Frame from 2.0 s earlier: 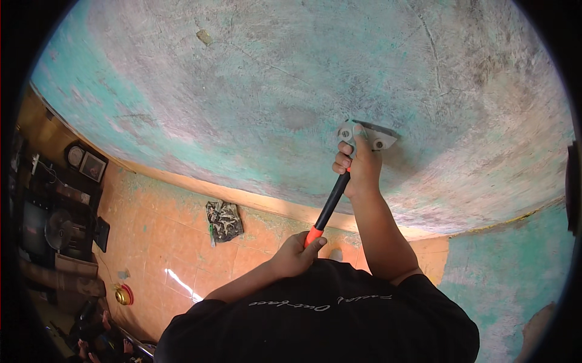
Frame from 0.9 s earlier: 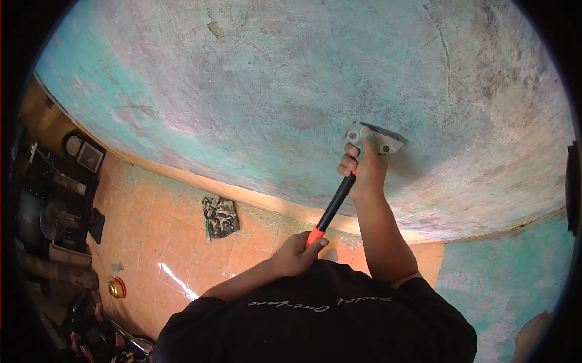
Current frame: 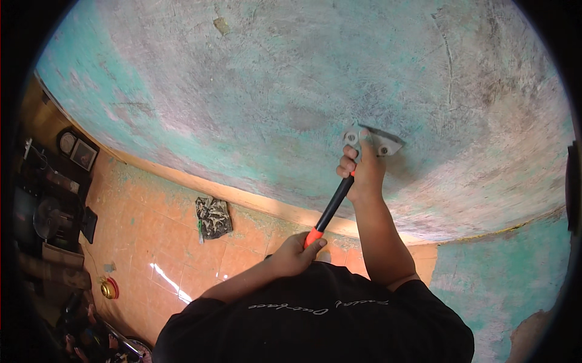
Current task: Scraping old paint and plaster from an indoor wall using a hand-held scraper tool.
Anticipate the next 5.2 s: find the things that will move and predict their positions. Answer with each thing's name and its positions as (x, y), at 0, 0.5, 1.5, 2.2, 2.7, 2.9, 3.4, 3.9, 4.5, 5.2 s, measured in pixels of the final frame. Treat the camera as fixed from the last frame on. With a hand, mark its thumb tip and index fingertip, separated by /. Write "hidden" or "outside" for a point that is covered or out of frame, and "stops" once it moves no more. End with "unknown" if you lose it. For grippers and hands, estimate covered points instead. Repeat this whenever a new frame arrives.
long scraper with black and orange handle: (344, 188) (339, 185) (338, 185) (339, 180) (339, 182) (340, 191) (315, 214) (337, 213) (367, 212) (368, 203)
left hand: (324, 240)/(317, 249) (318, 237)/(312, 245) (314, 235)/(305, 243) (314, 234)/(306, 241) (313, 233)/(305, 239) (311, 239)/(300, 244) (286, 250)/(278, 252) (307, 246)/(297, 246) (331, 242)/(322, 232) (328, 254)/(317, 244)
right hand: (363, 131)/(358, 139) (359, 127)/(352, 134) (370, 129)/(358, 135) (367, 126)/(356, 133) (369, 128)/(358, 134) (371, 144)/(360, 148) (345, 186)/(336, 182) (377, 188)/(362, 183) (407, 188)/(390, 185) (409, 169)/(387, 166)

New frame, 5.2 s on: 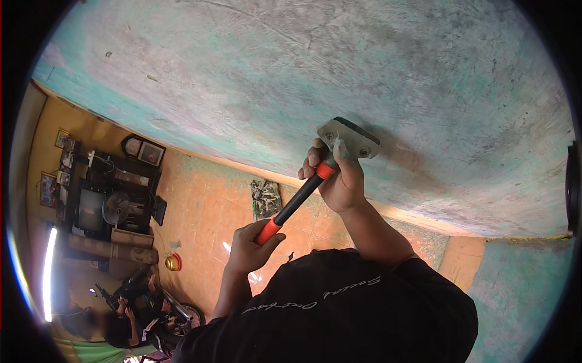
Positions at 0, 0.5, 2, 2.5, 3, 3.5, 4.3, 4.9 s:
long scraper with black and orange handle: (309, 186) (312, 183) (318, 187) (320, 187) (324, 188) (327, 189) (330, 190) (334, 190)
left hand: (281, 235)/(273, 225) (286, 232)/(283, 224) (297, 237)/(291, 232) (300, 239)/(293, 234) (302, 239)/(297, 234) (305, 240)/(300, 235) (308, 241)/(302, 237) (310, 240)/(303, 237)
right hand: (345, 143)/(315, 143) (347, 126)/(321, 132) (344, 125)/(334, 140) (346, 125)/(335, 140) (352, 126)/(340, 143) (357, 126)/(345, 145) (359, 129)/(350, 143) (361, 132)/(351, 144)

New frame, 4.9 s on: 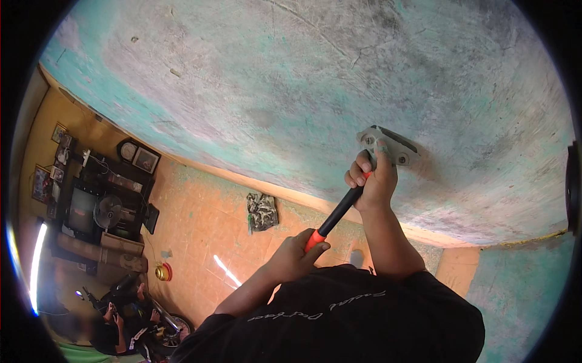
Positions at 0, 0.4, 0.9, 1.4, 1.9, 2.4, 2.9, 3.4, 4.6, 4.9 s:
long scraper with black and orange handle: (353, 195) (348, 192) (349, 192) (350, 190) (350, 189) (349, 188) (345, 187) (335, 179) (332, 176) (333, 175)
left hand: (326, 244)/(317, 242) (323, 243)/(315, 241) (324, 243)/(317, 241) (327, 240)/(317, 240) (327, 241)/(317, 239) (326, 241)/(317, 239) (323, 241)/(316, 240) (315, 238)/(310, 236) stops
right hand: (380, 142)/(371, 153) (376, 135)/(367, 147) (378, 136)/(371, 148) (376, 133)/(370, 148) (377, 131)/(370, 144) (377, 125)/(366, 140) (370, 126)/(362, 139) (353, 117)/(349, 134) (352, 109)/(346, 123) (351, 108)/(348, 123)

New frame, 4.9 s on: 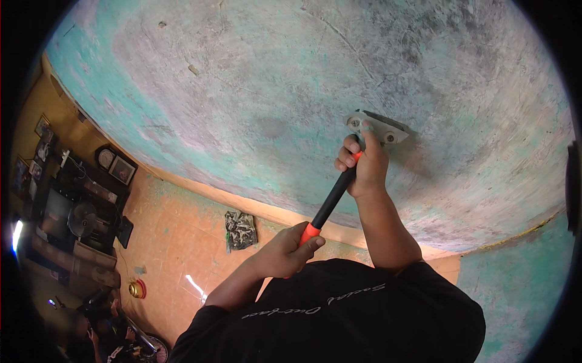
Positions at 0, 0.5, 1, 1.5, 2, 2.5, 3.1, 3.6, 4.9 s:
long scraper with black and orange handle: (346, 181) (354, 185) (386, 215) (407, 238) (465, 226) (473, 224) stops
left hand: (322, 242)/(315, 243) (327, 245)/(320, 242) (339, 261)/(349, 253) (360, 275)/(358, 280) (435, 267)/(426, 274) (450, 269)/(440, 275) (452, 270)/(443, 275) stops
right hand: (365, 122)/(360, 135) (385, 130)/(374, 139) (433, 165)/(421, 163) (456, 194)/(444, 195) (493, 181)/(486, 186) (496, 178)/(490, 186) (494, 179)/(490, 187) (494, 178)/(490, 186) (496, 173)/(492, 179)

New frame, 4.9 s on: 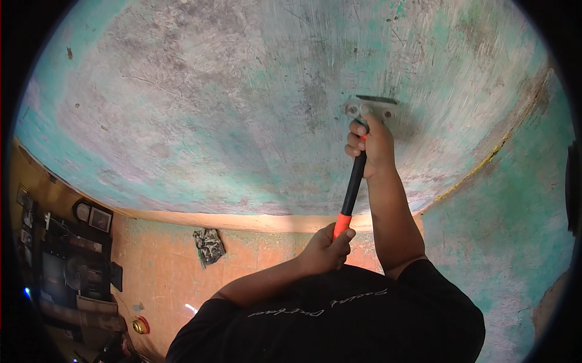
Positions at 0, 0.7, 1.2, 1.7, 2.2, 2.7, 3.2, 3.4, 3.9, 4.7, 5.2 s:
long scraper with black and orange handle: (357, 172) (357, 170) (356, 171) (363, 170) (366, 171) stops
left hand: (351, 227)/(346, 236) (354, 230)/(350, 237) (350, 230)/(344, 237) (357, 230)/(352, 236) (363, 231)/(359, 238) (366, 230)/(362, 239) (372, 232)/(368, 239) stops
right hand: (362, 106)/(361, 116) (361, 109)/(361, 119) (367, 108)/(364, 119) stops

